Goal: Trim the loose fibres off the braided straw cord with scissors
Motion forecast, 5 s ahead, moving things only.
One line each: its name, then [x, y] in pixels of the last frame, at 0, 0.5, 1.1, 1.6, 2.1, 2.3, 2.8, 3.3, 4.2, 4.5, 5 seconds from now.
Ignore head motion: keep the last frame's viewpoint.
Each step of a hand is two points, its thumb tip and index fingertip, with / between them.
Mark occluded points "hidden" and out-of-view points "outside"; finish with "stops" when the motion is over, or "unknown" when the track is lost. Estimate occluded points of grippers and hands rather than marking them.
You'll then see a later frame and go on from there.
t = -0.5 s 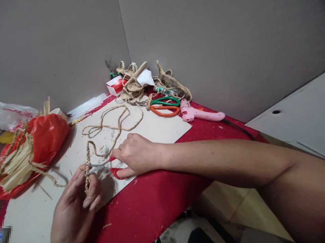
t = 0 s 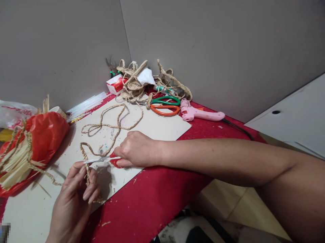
small red-handled scissors: [106, 159] [106, 158] [107, 158] [105, 156] [107, 154] [105, 152] [108, 156] [107, 148] [117, 126] [108, 155] [110, 152]
long braided straw cord: [84, 154] [91, 146] [89, 147] [87, 146] [89, 147] [88, 146] [88, 148] [102, 148] [101, 152] [86, 147] [85, 147]
left hand: [88, 168]/[87, 168] [91, 168]/[91, 162] [93, 167]/[91, 161] [90, 169]/[87, 160] [92, 168]/[90, 159] [90, 168]/[88, 159] [92, 168]/[90, 160] [111, 174]/[103, 163] [105, 177]/[105, 169] [85, 169]/[89, 164] [85, 171]/[84, 176]
right hand: [116, 164]/[122, 156] [115, 167]/[121, 154] [115, 166]/[123, 156] [113, 165]/[121, 154] [115, 159]/[122, 153] [113, 162]/[120, 150] [116, 160]/[123, 154] [102, 162]/[120, 162] [108, 135]/[122, 140] [117, 161]/[122, 161] [118, 156]/[123, 149]

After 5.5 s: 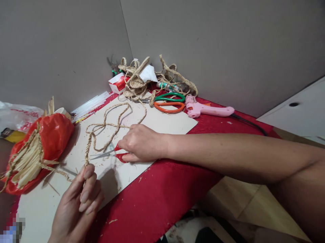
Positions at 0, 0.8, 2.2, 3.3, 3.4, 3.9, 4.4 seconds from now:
small red-handled scissors: [112, 153] [111, 157] [111, 159] stops
long braided straw cord: [88, 147] [97, 145] [92, 144] [93, 148] stops
left hand: [90, 172]/[87, 177] [98, 168]/[99, 167] [96, 166]/[94, 164] [102, 170]/[97, 167] [103, 169]/[98, 167] [101, 169]/[95, 167] [99, 168]/[94, 166]
right hand: [121, 158]/[126, 149] [121, 164]/[127, 151] [121, 166]/[127, 154] [123, 167]/[131, 158] [124, 166]/[131, 158] [125, 162]/[131, 159] [124, 163]/[131, 158]

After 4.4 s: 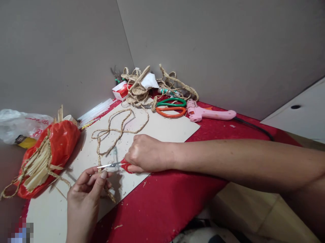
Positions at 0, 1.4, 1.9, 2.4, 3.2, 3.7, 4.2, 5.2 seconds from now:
small red-handled scissors: [118, 164] [112, 81] [115, 75] [83, 68] [106, 85] [112, 107] [119, 153] [123, 165]
long braided straw cord: [99, 153] outside [56, 174] [119, 188] [107, 134] [98, 152] [97, 150] [109, 154]
right hand: [128, 167]/[136, 162] [102, 68]/[110, 86] [110, 63]/[114, 77] [70, 53]/[79, 76] [94, 75]/[91, 81] [111, 115]/[118, 115] [127, 164]/[135, 157] [133, 173]/[139, 163]

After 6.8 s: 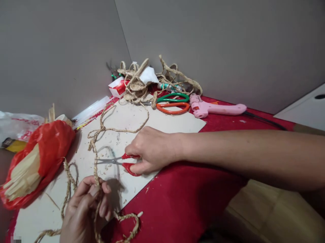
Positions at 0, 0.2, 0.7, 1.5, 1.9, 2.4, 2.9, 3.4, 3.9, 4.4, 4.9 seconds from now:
small red-handled scissors: [119, 161] [119, 165] [119, 161] [119, 167] [119, 165] [120, 153] [121, 160] [121, 158] [117, 163] [119, 170] [120, 165]
long braided straw cord: [96, 155] [100, 155] [98, 157] [104, 156] [105, 155] [104, 155] [103, 159] [105, 156] [100, 160] [101, 160] [97, 159]
left hand: [103, 187]/[97, 184] [99, 184]/[98, 182] [98, 181]/[96, 180] [103, 180]/[100, 172] [104, 180]/[102, 175] [101, 178]/[100, 169] [102, 184]/[101, 168] [101, 181]/[101, 169] [97, 185]/[99, 179] [101, 184]/[100, 180] [101, 185]/[98, 173]
right hand: [129, 167]/[137, 159] [131, 172]/[138, 164] [131, 167]/[138, 162] [130, 170]/[136, 158] [132, 169]/[138, 160] [131, 162]/[137, 152] [130, 167]/[136, 157] [131, 165]/[138, 155] [128, 171]/[134, 160] [129, 176]/[134, 163] [128, 170]/[133, 162]

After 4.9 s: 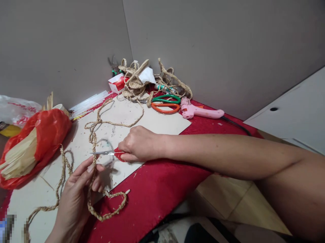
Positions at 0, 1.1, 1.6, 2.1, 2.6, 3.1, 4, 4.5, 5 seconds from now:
small red-handled scissors: [114, 153] [113, 153] [113, 155] [114, 154] [113, 145] [117, 157] [113, 154] [113, 158] [114, 160]
long braided straw cord: [94, 145] [96, 144] [97, 144] [98, 144] [101, 149] [99, 147] [92, 144] [101, 143] [106, 147]
left hand: [97, 167]/[94, 158] [98, 166]/[95, 159] [100, 167]/[96, 158] [100, 166]/[96, 157] [104, 169]/[99, 155] [99, 167]/[96, 163] [96, 167]/[93, 163] [99, 168]/[96, 161] [100, 169]/[96, 162]
right hand: [121, 157]/[126, 151] [121, 159]/[127, 148] [122, 159]/[128, 152] [121, 159]/[127, 149] [122, 151]/[129, 147] [125, 167]/[137, 161] [126, 158]/[134, 152] [124, 165]/[129, 152] [125, 165]/[130, 156]

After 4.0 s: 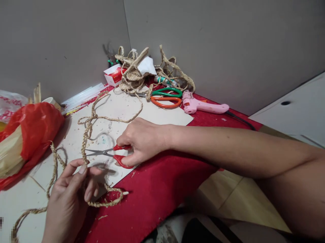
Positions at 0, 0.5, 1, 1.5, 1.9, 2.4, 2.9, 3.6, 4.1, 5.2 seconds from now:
small red-handled scissors: [109, 153] [109, 157] [110, 159] [110, 157] [110, 157] [111, 155] [109, 152] [107, 147] [104, 144] [108, 157]
long braided straw cord: [84, 142] [94, 141] [100, 145] [98, 144] [99, 144] [102, 143] [99, 142] [102, 147] [100, 148] [87, 144]
left hand: [89, 168]/[86, 164] [93, 169]/[89, 161] [93, 170]/[89, 162] [92, 169]/[87, 162] [96, 169]/[90, 163] [94, 168]/[91, 162] [89, 166]/[87, 162] [112, 188]/[107, 178] [107, 178]/[108, 173] [96, 168]/[92, 163]
right hand: [122, 158]/[131, 151] [121, 164]/[126, 150] [121, 164]/[128, 154] [120, 160]/[128, 155] [120, 160]/[126, 153] [121, 161]/[127, 151] [120, 156]/[129, 153] [100, 162]/[112, 164] [103, 159]/[111, 162] [120, 161]/[125, 150]

